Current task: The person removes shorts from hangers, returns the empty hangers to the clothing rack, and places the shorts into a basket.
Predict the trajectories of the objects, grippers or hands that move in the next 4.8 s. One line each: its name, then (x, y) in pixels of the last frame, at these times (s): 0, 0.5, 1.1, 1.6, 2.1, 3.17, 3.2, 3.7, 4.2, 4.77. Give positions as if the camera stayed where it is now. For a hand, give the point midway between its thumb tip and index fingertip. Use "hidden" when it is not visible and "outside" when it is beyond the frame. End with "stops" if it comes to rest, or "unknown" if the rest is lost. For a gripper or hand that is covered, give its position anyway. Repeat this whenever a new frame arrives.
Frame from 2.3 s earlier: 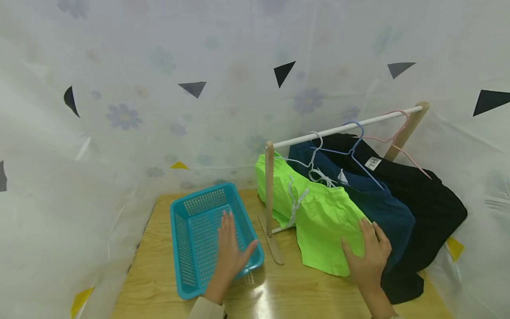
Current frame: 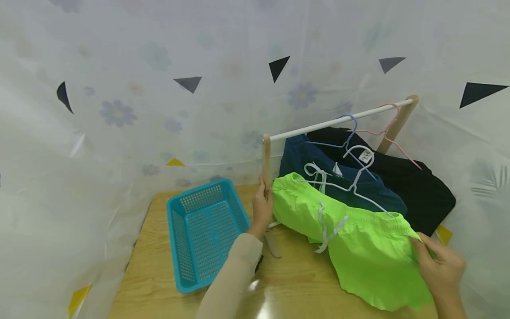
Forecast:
neon green shorts: (351, 241) (353, 258) (321, 252) (301, 246) (295, 249) (297, 255) (297, 255) (297, 260) (293, 264) (286, 268)
white hanger: (352, 193) (347, 215) (308, 207) (286, 208) (279, 212) (273, 207) (273, 207) (288, 217) (305, 224) (309, 229)
left hand: (268, 181) (266, 189) (255, 209) (252, 214) (256, 219) (243, 215) (243, 215) (258, 221) (270, 224) (278, 228)
right hand: (414, 233) (413, 256) (374, 231) (348, 219) (342, 222) (369, 236) (369, 237) (362, 246) (344, 249) (387, 232)

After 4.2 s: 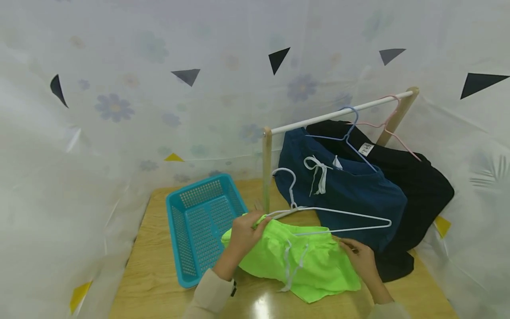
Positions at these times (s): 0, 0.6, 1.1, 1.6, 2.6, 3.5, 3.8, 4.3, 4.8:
white hanger: (307, 218) (311, 222) (315, 229) (333, 229) (376, 221) (363, 192) (333, 170) (308, 162) (303, 166)
left hand: (272, 219) (280, 222) (289, 221) (293, 214) (275, 207) (268, 195) (268, 177) stops
right hand: (345, 242) (388, 224) (378, 244) (407, 247) (464, 258) (435, 239) (398, 217) (362, 200) (354, 203)

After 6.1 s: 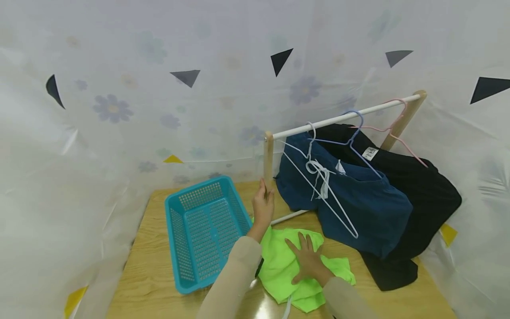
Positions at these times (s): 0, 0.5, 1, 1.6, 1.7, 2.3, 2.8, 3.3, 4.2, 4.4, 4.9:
neon green shorts: (298, 268) (297, 268) (295, 266) (292, 264) (290, 263) (283, 255) (266, 237) (225, 213) (210, 249) stops
left hand: (270, 183) (270, 184) (270, 183) (268, 191) (266, 195) (203, 218) (172, 241) (173, 246) stops
right hand: (290, 260) (293, 262) (298, 253) (305, 251) (304, 250) (298, 241) (285, 221) (249, 201) (234, 237) (236, 242) (238, 229)

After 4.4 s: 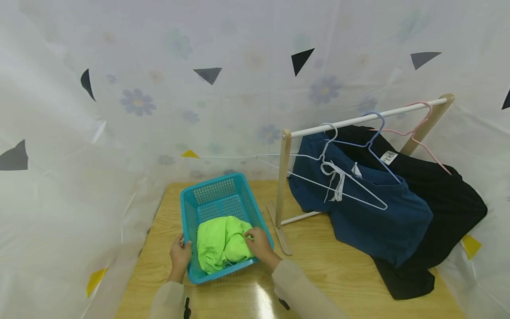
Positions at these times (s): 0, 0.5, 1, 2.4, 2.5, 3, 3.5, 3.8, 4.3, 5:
left hand: (186, 238) (186, 238) (187, 238) (197, 222) (206, 214) (241, 194) (269, 190) (279, 183) (284, 177) (284, 179)
right hand: (248, 238) (251, 226) (264, 240) (343, 259) (353, 258) (383, 231) (415, 196) (424, 184) (408, 195) (412, 199)

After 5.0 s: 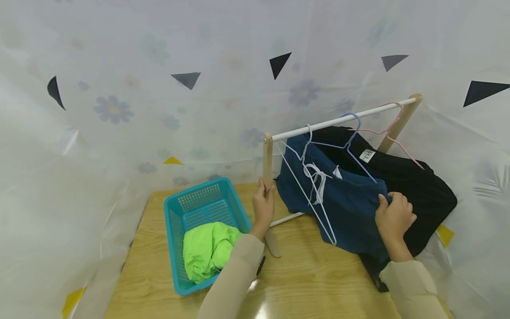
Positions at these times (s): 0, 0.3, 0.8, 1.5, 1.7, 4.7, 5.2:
dark blue shorts: (341, 197) (342, 197) (342, 200) (356, 201) (360, 204) (351, 266) (352, 265)
blue hanger: (347, 152) (347, 152) (348, 152) (367, 149) (375, 153) (355, 225) (347, 214)
left hand: (269, 182) (269, 182) (269, 181) (269, 182) (270, 182) (286, 207) (285, 213)
right hand: (389, 194) (390, 194) (392, 195) (410, 201) (418, 208) (419, 277) (419, 256)

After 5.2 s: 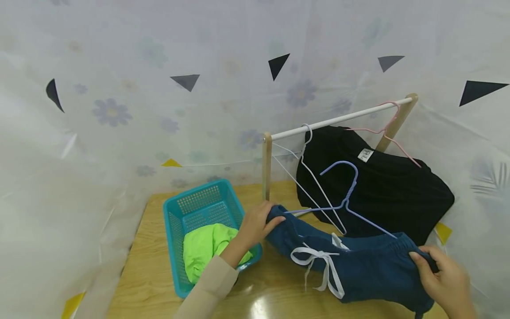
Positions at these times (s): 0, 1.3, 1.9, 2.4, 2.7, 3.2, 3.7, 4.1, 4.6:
dark blue shorts: (351, 261) (325, 251) (324, 254) (321, 255) (305, 260) (292, 269) (289, 273) (291, 273) (295, 273)
blue hanger: (344, 212) (301, 219) (286, 217) (287, 214) (290, 215) (302, 221) (314, 229) (325, 235) (337, 238)
left hand: (284, 212) (271, 223) (257, 224) (255, 221) (256, 221) (268, 225) (276, 229) (289, 229) (295, 224)
right hand: (416, 251) (388, 228) (401, 232) (401, 245) (374, 256) (338, 269) unknown

